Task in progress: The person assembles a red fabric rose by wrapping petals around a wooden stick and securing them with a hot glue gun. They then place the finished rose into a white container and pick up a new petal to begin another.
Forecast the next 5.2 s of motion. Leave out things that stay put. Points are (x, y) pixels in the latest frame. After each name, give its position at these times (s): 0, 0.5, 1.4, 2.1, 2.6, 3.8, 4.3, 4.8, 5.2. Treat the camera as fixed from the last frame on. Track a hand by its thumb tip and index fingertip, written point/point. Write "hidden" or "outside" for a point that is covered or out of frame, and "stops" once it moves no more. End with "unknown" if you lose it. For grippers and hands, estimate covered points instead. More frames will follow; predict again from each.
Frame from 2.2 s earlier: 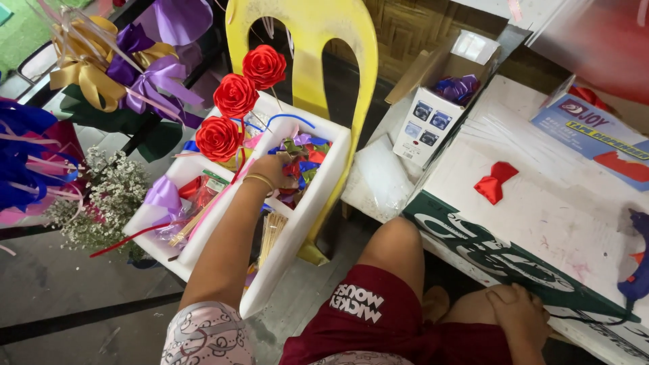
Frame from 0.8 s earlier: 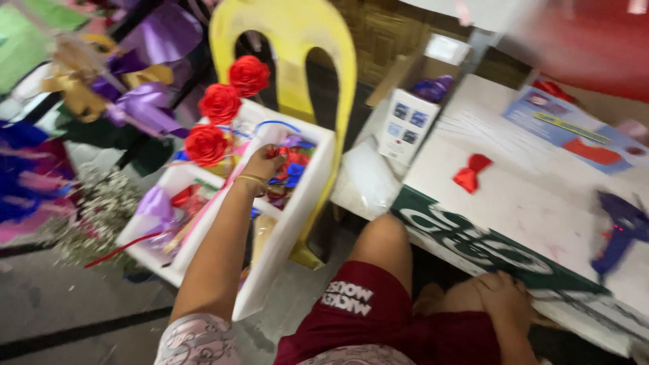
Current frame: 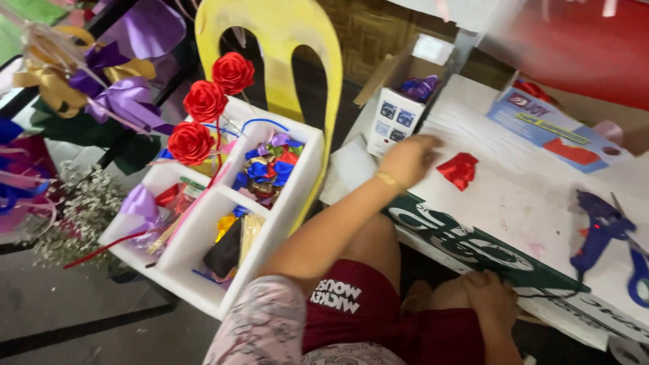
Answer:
red fabric petal: hidden hidden hidden hidden (286, 148) (442, 163) stops
left hand: (437, 155)/(443, 145) (270, 177)/(272, 158) (264, 172)/(267, 161) (259, 158)/(261, 154) (277, 150)/(286, 143) (442, 145)/(451, 130) (259, 159)/(253, 159) (262, 202)/(263, 184) (261, 179)/(265, 177)

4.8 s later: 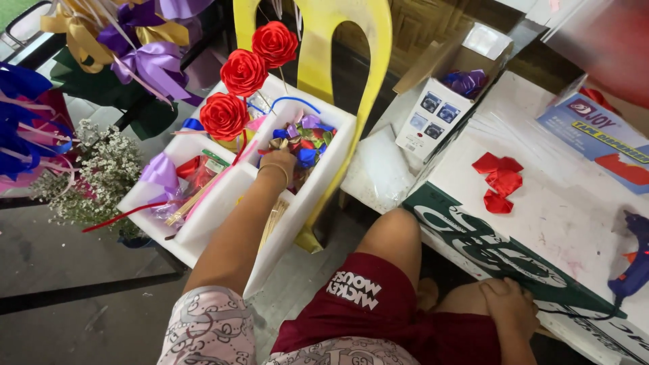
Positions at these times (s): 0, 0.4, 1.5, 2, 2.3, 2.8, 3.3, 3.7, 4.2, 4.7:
red fabric petal: hidden hidden (275, 155) (329, 171) (465, 175) (463, 159) stops
left hand: (287, 181)/(289, 163) (290, 157)/(293, 156) (271, 162)/(266, 161) (333, 164)/(321, 160) (465, 172)/(465, 164) (469, 158)/(459, 138) (385, 203)/(377, 200) (314, 154)/(322, 145) (286, 143)/(294, 142) (284, 149)/(287, 145)

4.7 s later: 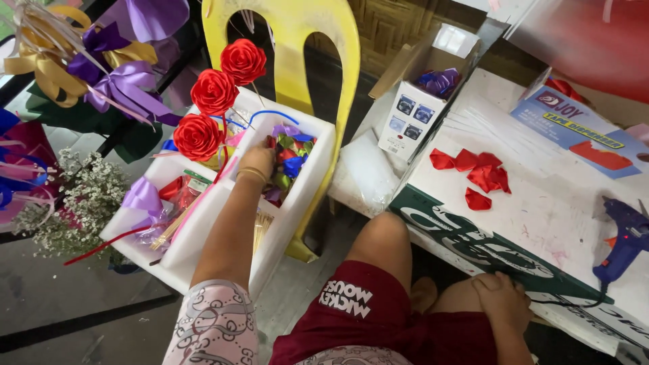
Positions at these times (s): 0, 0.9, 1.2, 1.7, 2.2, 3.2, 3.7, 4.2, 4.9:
red fabric petal: (270, 143) (275, 141) (371, 157) (486, 189) stops
red fabric petal: hidden hidden hidden hidden hidden hidden hidden (266, 159) (294, 152)
left hand: (268, 164)/(271, 160) (272, 139)/(263, 157) (369, 156)/(367, 147) (414, 146)/(412, 139) (280, 172)/(284, 155) (284, 165)/(273, 164) (266, 149)/(272, 147) (262, 161)/(257, 166) (293, 155)/(286, 154)

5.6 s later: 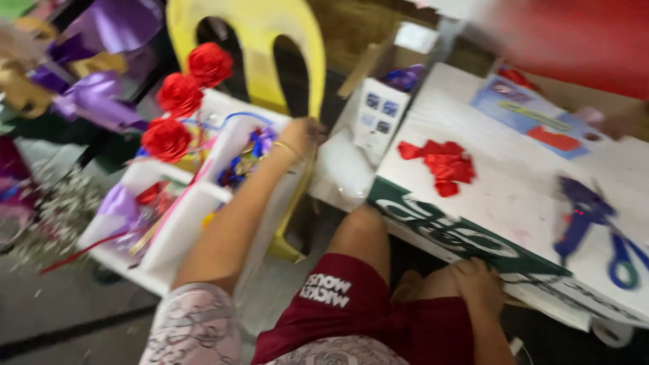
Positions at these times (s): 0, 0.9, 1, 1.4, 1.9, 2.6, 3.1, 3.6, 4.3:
red fabric petal: hidden hidden hidden hidden (246, 149) (373, 173) (468, 191) stops
left hand: (324, 137)/(324, 132) (238, 168)/(240, 169) (242, 165)/(241, 169) (239, 160)/(236, 157) (240, 145)/(241, 154) (379, 139)/(378, 134) (230, 167)/(232, 164) (233, 152)/(240, 149) (242, 157)/(243, 158)

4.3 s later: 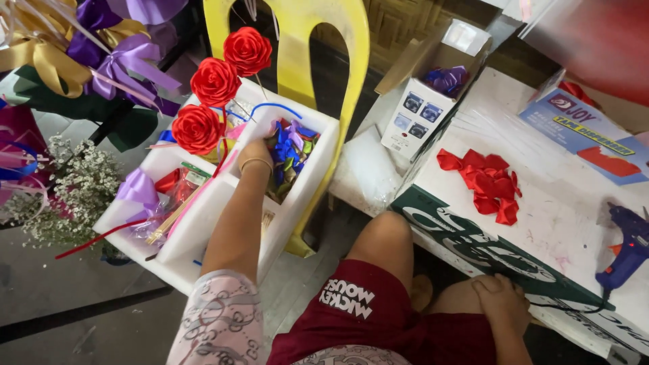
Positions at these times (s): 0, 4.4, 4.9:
wooden stick: hidden (237, 194) outside
left hand: (265, 150)/(266, 150) (237, 200)/(243, 190) outside
right hand: (476, 280)/(500, 272) outside outside

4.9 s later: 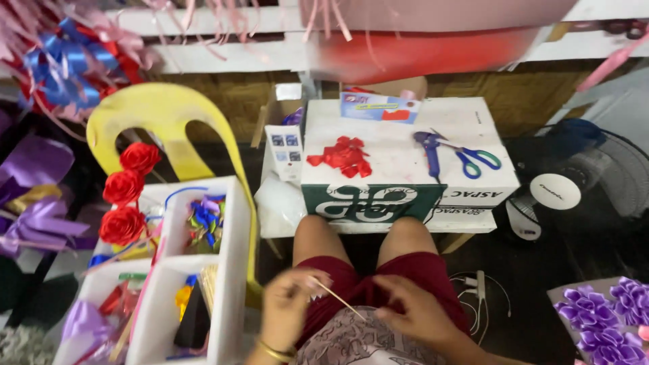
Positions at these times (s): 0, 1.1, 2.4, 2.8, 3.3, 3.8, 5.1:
blue hot glue gun: (429, 150) (429, 150) (426, 146) (428, 202) (398, 253) (396, 255) (392, 257)
wooden stick: (338, 298) (264, 286) (308, 238) (302, 227) (314, 231) (312, 232) (300, 230)
red fabric petal: (364, 169) (365, 172) (340, 242) (337, 226) (347, 230) (346, 231) (339, 230)
left hand: (315, 278)/(320, 281) (284, 281)/(282, 276) (326, 248)/(331, 245) (321, 235)/(328, 230) (328, 240)/(337, 235) (328, 238)/(336, 236) (320, 238)/(328, 232)
right hand: (378, 313)/(376, 277) (362, 195)/(361, 175) (419, 151)/(425, 155) (423, 218)/(413, 212) (398, 266)/(404, 262) (395, 269)/(405, 266) (393, 271)/(406, 270)

